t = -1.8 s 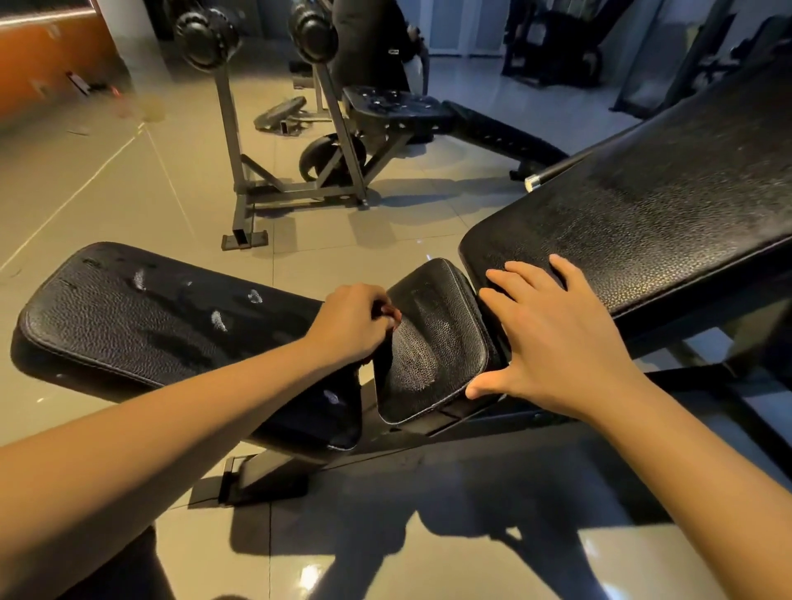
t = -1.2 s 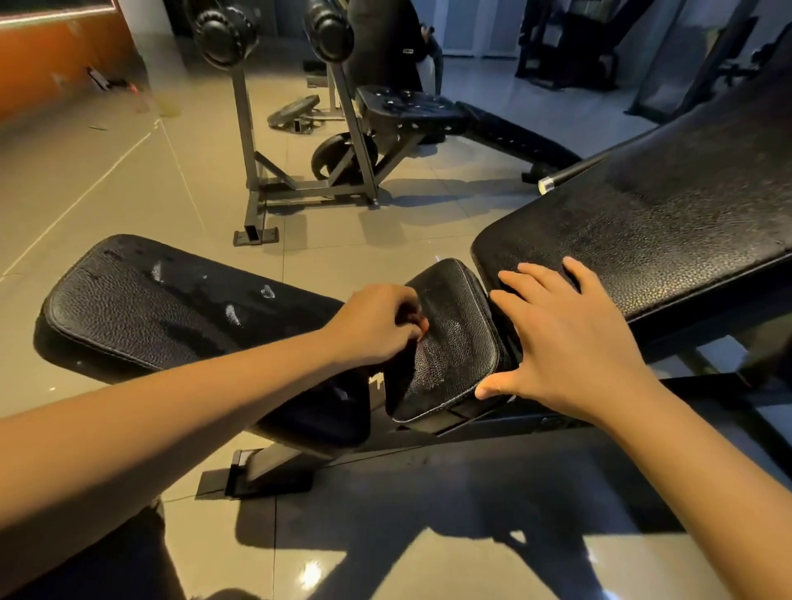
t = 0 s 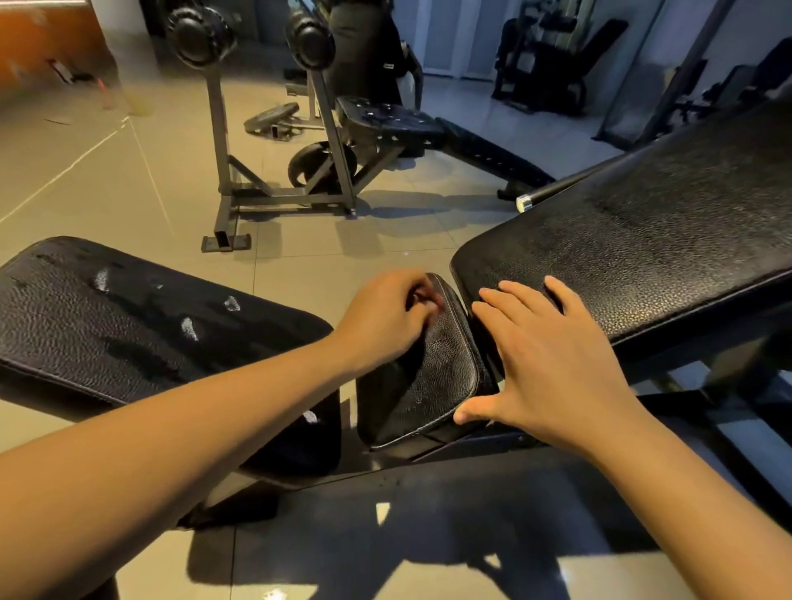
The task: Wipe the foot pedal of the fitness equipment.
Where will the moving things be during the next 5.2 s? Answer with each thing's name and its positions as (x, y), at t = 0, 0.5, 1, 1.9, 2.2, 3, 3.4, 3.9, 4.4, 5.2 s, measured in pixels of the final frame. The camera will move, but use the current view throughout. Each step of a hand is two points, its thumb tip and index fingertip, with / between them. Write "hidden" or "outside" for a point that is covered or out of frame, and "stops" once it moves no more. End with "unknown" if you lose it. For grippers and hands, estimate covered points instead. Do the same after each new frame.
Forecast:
small dark red cloth: (423, 299) (392, 281) (387, 294) (379, 341) (404, 356) (443, 382) (418, 377) (417, 373) (382, 336) (433, 336)
left hand: (428, 305)/(431, 305) (397, 283)/(397, 283) (389, 295)/(390, 297) (380, 342)/(386, 338) (406, 359)/(409, 351) (441, 386)/(437, 378) (433, 388)/(431, 367) (421, 361)/(409, 359) (387, 326)/(375, 326) (433, 325)/(420, 330)

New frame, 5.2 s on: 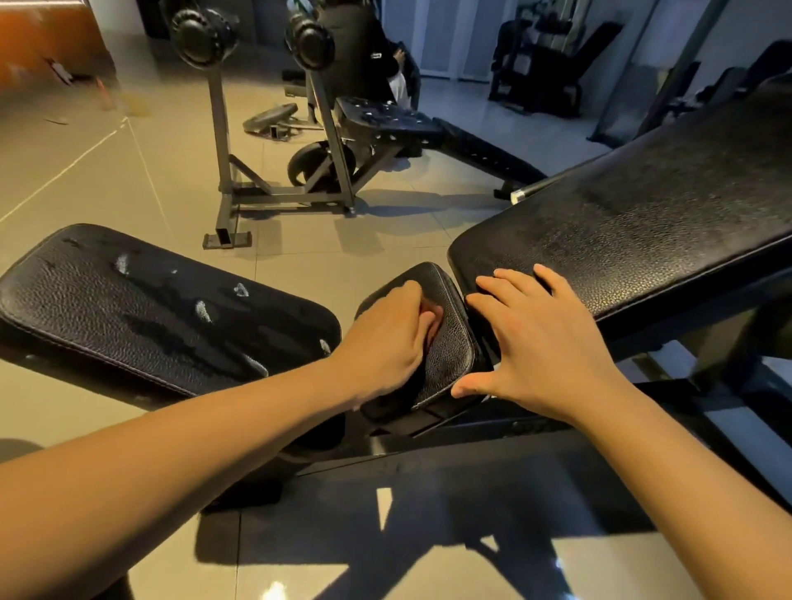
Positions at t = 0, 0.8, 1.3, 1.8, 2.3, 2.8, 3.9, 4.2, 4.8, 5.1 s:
small dark red cloth: (431, 319) (442, 321) (447, 305) (443, 313) (451, 332) (454, 351) (384, 351) (425, 360) (377, 307) (419, 298)
left hand: (430, 309)/(418, 314) (440, 326)/(439, 312) (447, 305)/(456, 298) (443, 317)/(448, 309) (454, 342)/(462, 331) (449, 353)/(459, 340) (384, 351)/(389, 343) (428, 365)/(430, 356) (376, 304)/(373, 299) (420, 299)/(422, 293)

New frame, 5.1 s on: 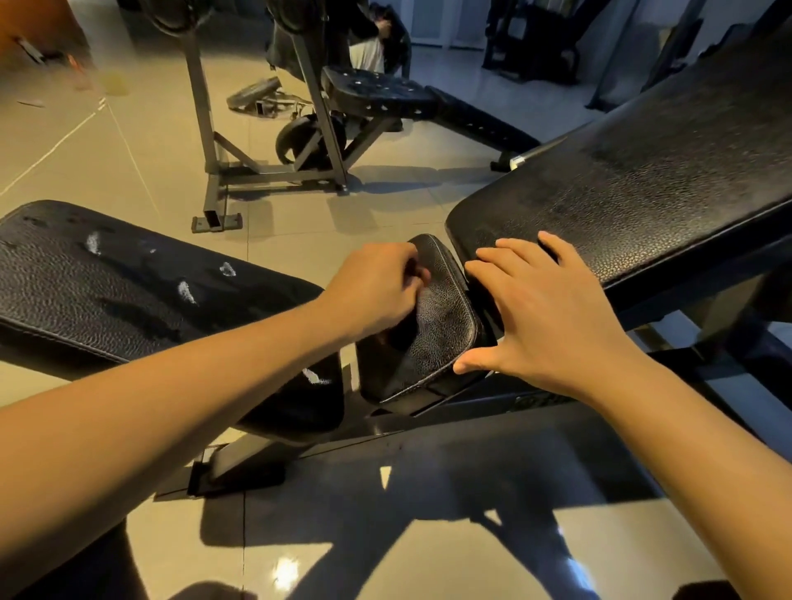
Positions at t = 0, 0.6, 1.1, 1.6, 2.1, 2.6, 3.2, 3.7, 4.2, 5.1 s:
small dark red cloth: (416, 273) (408, 265) (382, 257) (403, 259) (395, 260) (396, 264) (374, 259) (409, 276) (440, 313) (381, 295)
left hand: (417, 274)/(418, 268) (406, 268)/(405, 265) (387, 260)/(385, 256) (407, 266)/(408, 261) (394, 261)/(395, 254) (402, 267)/(405, 263) (380, 259)/(377, 257) (415, 281)/(419, 274) (446, 326)/(453, 318) (384, 285)/(375, 280)

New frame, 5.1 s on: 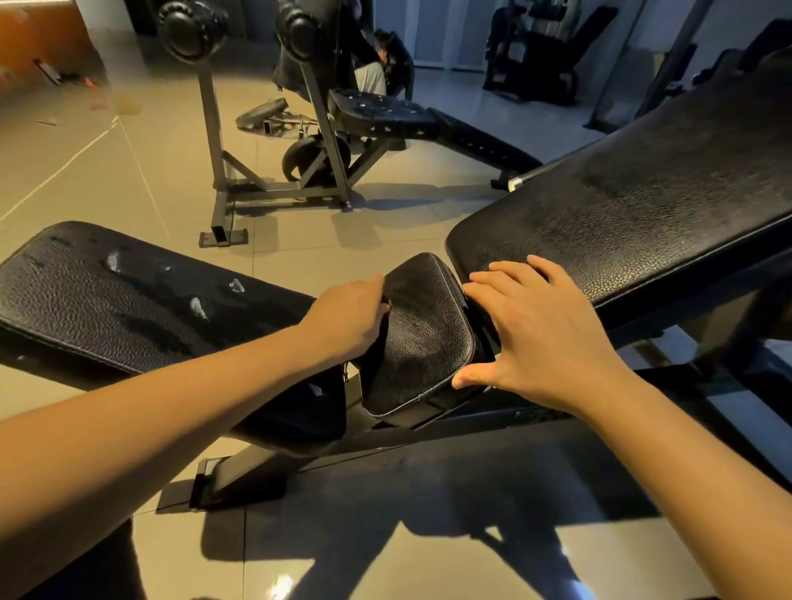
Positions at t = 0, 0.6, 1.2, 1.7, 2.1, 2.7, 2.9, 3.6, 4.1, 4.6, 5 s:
small dark red cloth: (382, 310) (417, 303) (444, 293) (431, 289) (442, 288) (394, 298) (394, 305) (399, 320) (379, 330) (374, 330) (384, 315)
left hand: (385, 301)/(377, 295) (416, 304)/(417, 297) (449, 291)/(449, 286) (431, 286)/(435, 279) (444, 286)/(444, 283) (397, 291)/(389, 287) (395, 297)/(388, 293) (400, 314)/(394, 308) (381, 324)/(377, 316) (373, 336)/(375, 328) (378, 322)/(383, 309)

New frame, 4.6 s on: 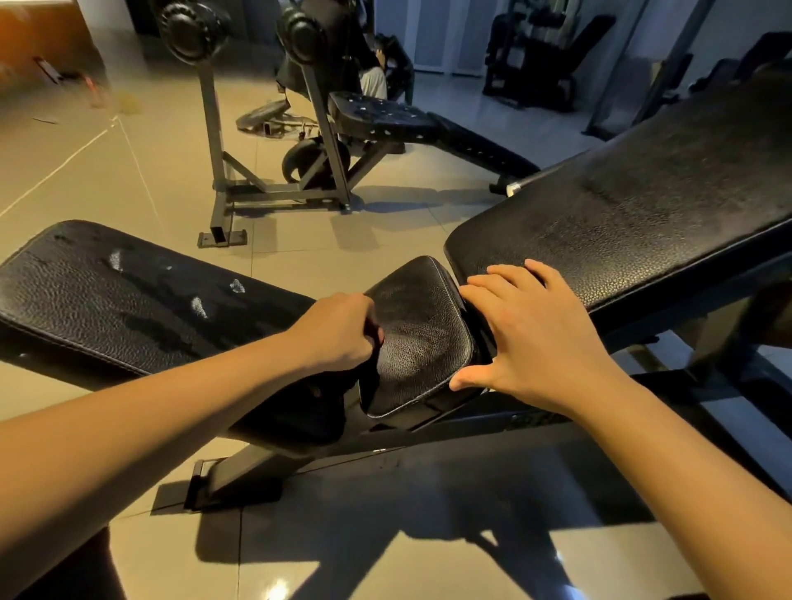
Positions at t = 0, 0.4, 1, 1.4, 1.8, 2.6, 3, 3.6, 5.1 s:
small dark red cloth: (374, 332) (383, 317) (377, 303) (393, 298) (430, 320) (388, 282) (401, 276) (400, 260) (407, 355)
left hand: (373, 337)/(375, 330) (378, 323)/(383, 311) (374, 304)/(377, 293) (384, 296)/(390, 289) (434, 320)/(439, 317) (389, 285)/(392, 282) (402, 277)/(407, 270) (402, 262)/(406, 255) (408, 355)/(420, 349)

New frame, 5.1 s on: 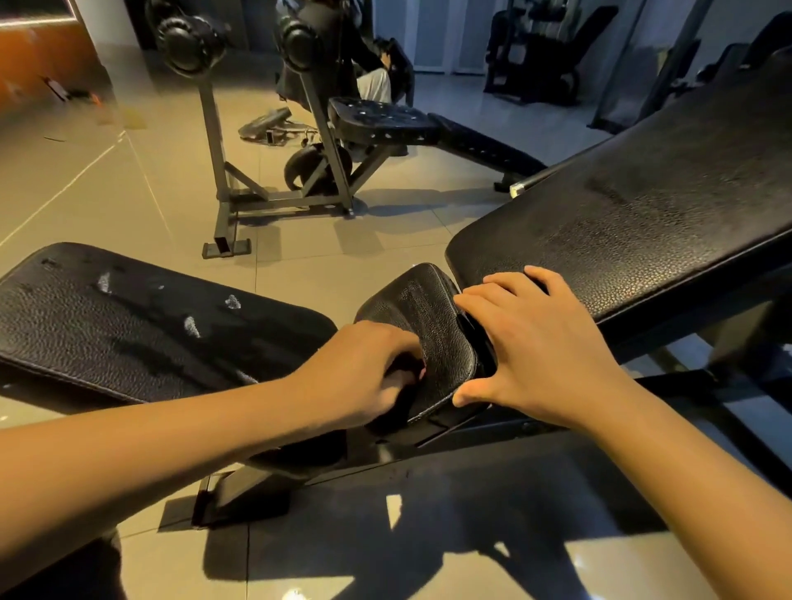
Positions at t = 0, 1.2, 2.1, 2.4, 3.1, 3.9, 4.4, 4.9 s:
small dark red cloth: (408, 369) (421, 329) (422, 311) (418, 293) (393, 293) (398, 334) (399, 334) (386, 313)
left hand: (409, 369)/(422, 362) (423, 328)/(433, 324) (424, 311)/(434, 302) (422, 294)/(427, 288) (399, 294)/(401, 289) (403, 339)/(408, 334) (403, 335)/(403, 333) (393, 313)/(394, 309)
right hand: (449, 403)/(460, 308) (448, 403)/(460, 305) (447, 402)/(461, 307) (449, 402)/(461, 307) (447, 405)/(459, 287) (448, 404)/(457, 300) stops

